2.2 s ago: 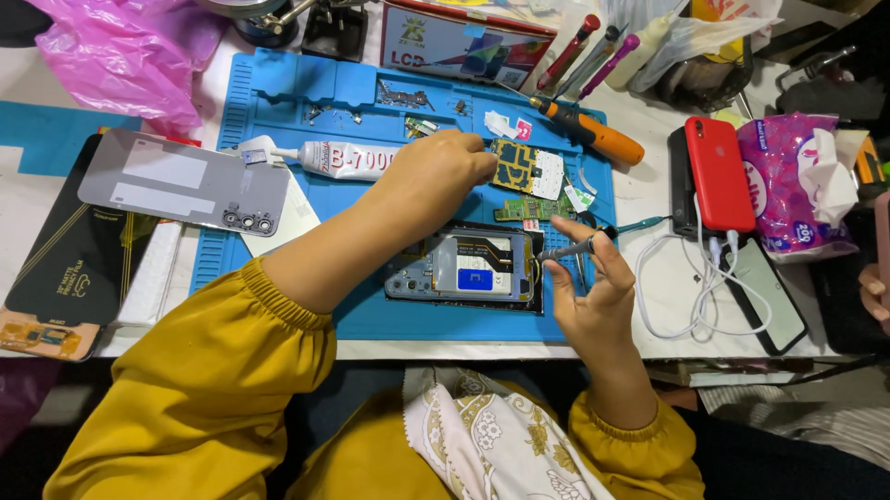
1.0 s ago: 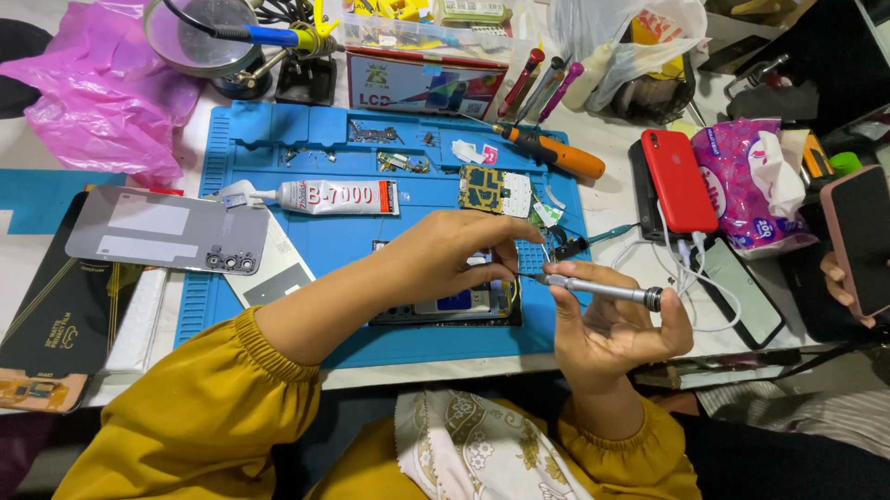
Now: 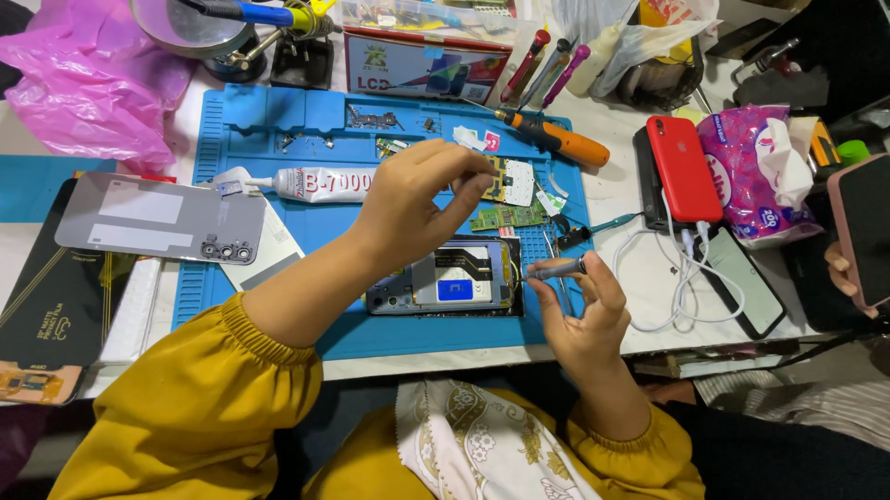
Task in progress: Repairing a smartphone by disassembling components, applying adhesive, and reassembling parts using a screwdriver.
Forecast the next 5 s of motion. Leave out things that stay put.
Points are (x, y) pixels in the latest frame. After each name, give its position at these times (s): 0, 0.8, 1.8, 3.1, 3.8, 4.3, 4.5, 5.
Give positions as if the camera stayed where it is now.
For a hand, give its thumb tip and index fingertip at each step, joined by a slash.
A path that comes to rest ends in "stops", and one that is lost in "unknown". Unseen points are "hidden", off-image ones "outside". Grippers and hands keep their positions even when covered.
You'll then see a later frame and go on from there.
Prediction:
silver precision screwdriver: (559, 269) (541, 268) (539, 270) (536, 274) (524, 281) (535, 273) (557, 260) (552, 239)
left hand: (491, 178)/(496, 175) (483, 171)/(487, 178) (480, 168)/(483, 178) (374, 151)/(379, 155) (441, 324)/(493, 226) (435, 318)/(492, 226) (433, 327)/(483, 224) (390, 186)/(417, 172)
right hand: (532, 281)/(589, 252) (520, 279)/(556, 257) (515, 276)/(561, 257) (525, 285)/(554, 268) (505, 291)/(535, 277) (516, 283)/(552, 258) (528, 273)/(584, 236) (542, 258)/(549, 234)

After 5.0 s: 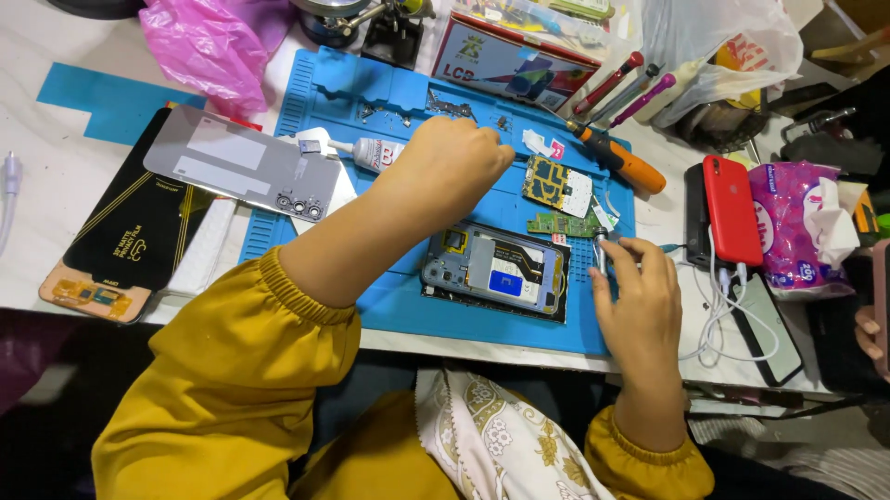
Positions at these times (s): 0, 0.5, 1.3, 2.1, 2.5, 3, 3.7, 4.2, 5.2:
grey phone back cover: (242, 162) (242, 162) (275, 180) (286, 201) (436, 263) (580, 324) (551, 260) (555, 306) (537, 289)
opened blue smartphone body: (492, 267) (486, 267) (495, 282) (499, 283) (488, 283) stops
left hand: (461, 173)/(492, 164) (339, 128)/(370, 120) (252, 227)/(264, 132) (246, 242)/(287, 159) (400, 321)/(447, 201) (597, 411)/(598, 299) (411, 260)/(420, 231) (558, 385)/(581, 336) (487, 314)/(482, 280)
right hand: (595, 269)/(605, 247) (517, 314)/(519, 265) (518, 322)/(531, 269) (517, 320)/(531, 266) (523, 330)/(576, 276) (515, 360)/(504, 355) (581, 372)/(554, 299) (661, 342)/(564, 334) (546, 342)/(579, 284)

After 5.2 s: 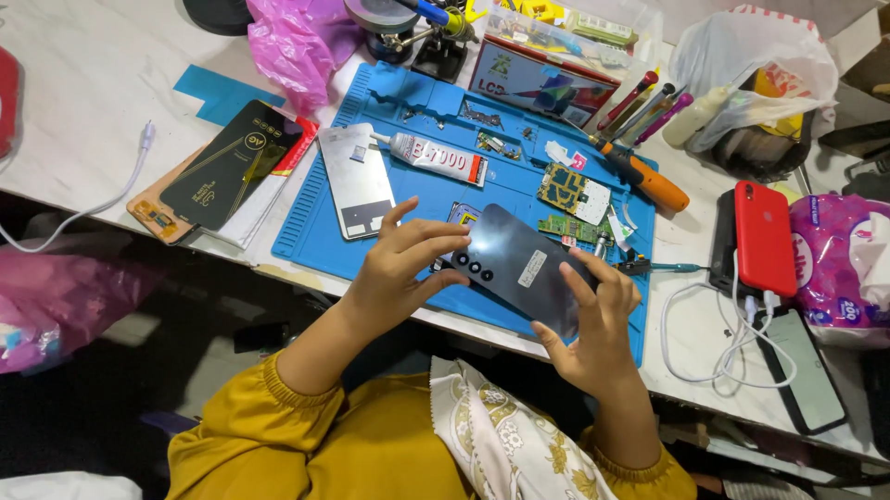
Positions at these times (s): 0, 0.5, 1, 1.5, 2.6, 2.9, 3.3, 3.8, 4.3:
grey phone back cover: (526, 267) (536, 233) (492, 248) (492, 252) (630, 224) (537, 267) (530, 246) (544, 301) (532, 258)
left hand: (472, 277)/(468, 242) (418, 209)/(441, 206) (415, 219)/(431, 226) (418, 227)/(427, 245) (424, 215)/(423, 227) (421, 231)/(441, 218) (567, 358)/(586, 340) (542, 276)/(597, 269) (521, 84)/(564, 92)
right hand: (532, 320)/(563, 264) (535, 286)/(571, 240) (507, 297)/(528, 246) (509, 299)/(528, 247) (648, 278)/(649, 267) (590, 269)/(590, 254) (570, 273)/(570, 256) (567, 279)/(573, 251) (570, 267)/(584, 244)

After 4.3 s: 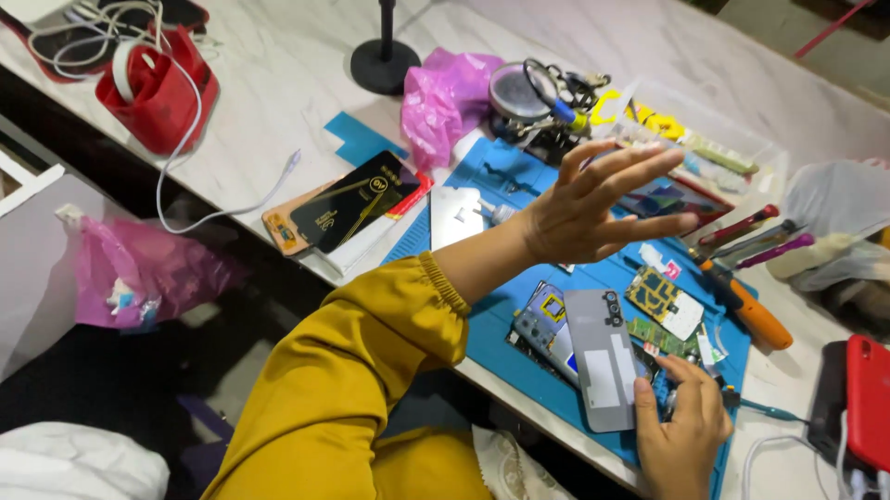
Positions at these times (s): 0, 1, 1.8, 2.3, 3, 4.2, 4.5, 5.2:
B-7000 glue tube: (503, 217) (503, 217) (503, 217) (503, 217) (530, 231) (710, 309) (736, 314) (653, 307)
white glue tube cap: hidden hidden hidden hidden hidden (629, 268) (606, 248) (583, 266)
left hand: (640, 198)/(689, 220) (578, 167)/(578, 181) (606, 176)/(629, 181) (546, 160)/(567, 151) (487, 240)/(501, 209) (629, 293)/(630, 267) (597, 255)/(595, 253) (575, 283)/(575, 270)
right hand: (645, 380)/(664, 360) (722, 411)/(764, 422) outside (789, 328)/(788, 321) (723, 321)/(726, 315) (669, 291)/(668, 274) (692, 290)/(691, 278) (615, 292)/(615, 284)

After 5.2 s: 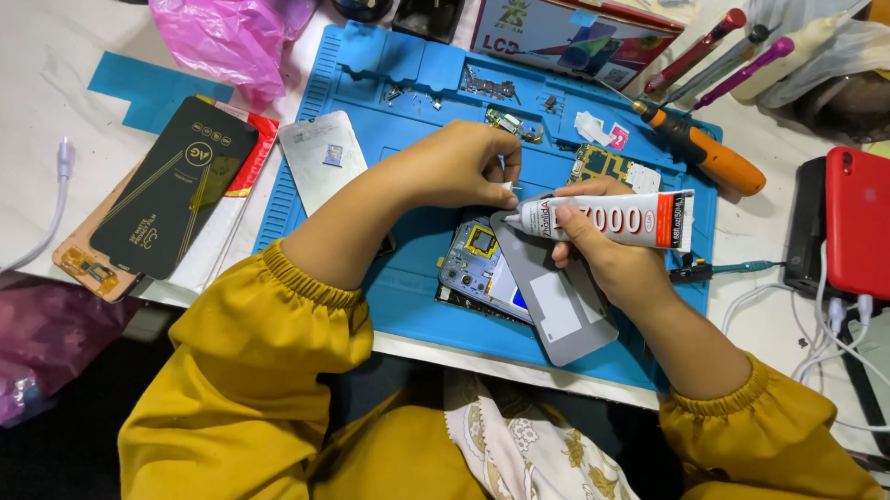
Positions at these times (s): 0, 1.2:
B-7000 glue tube: (606, 218) (593, 233)
right hand: (557, 206)/(556, 192) (540, 220)/(539, 205)

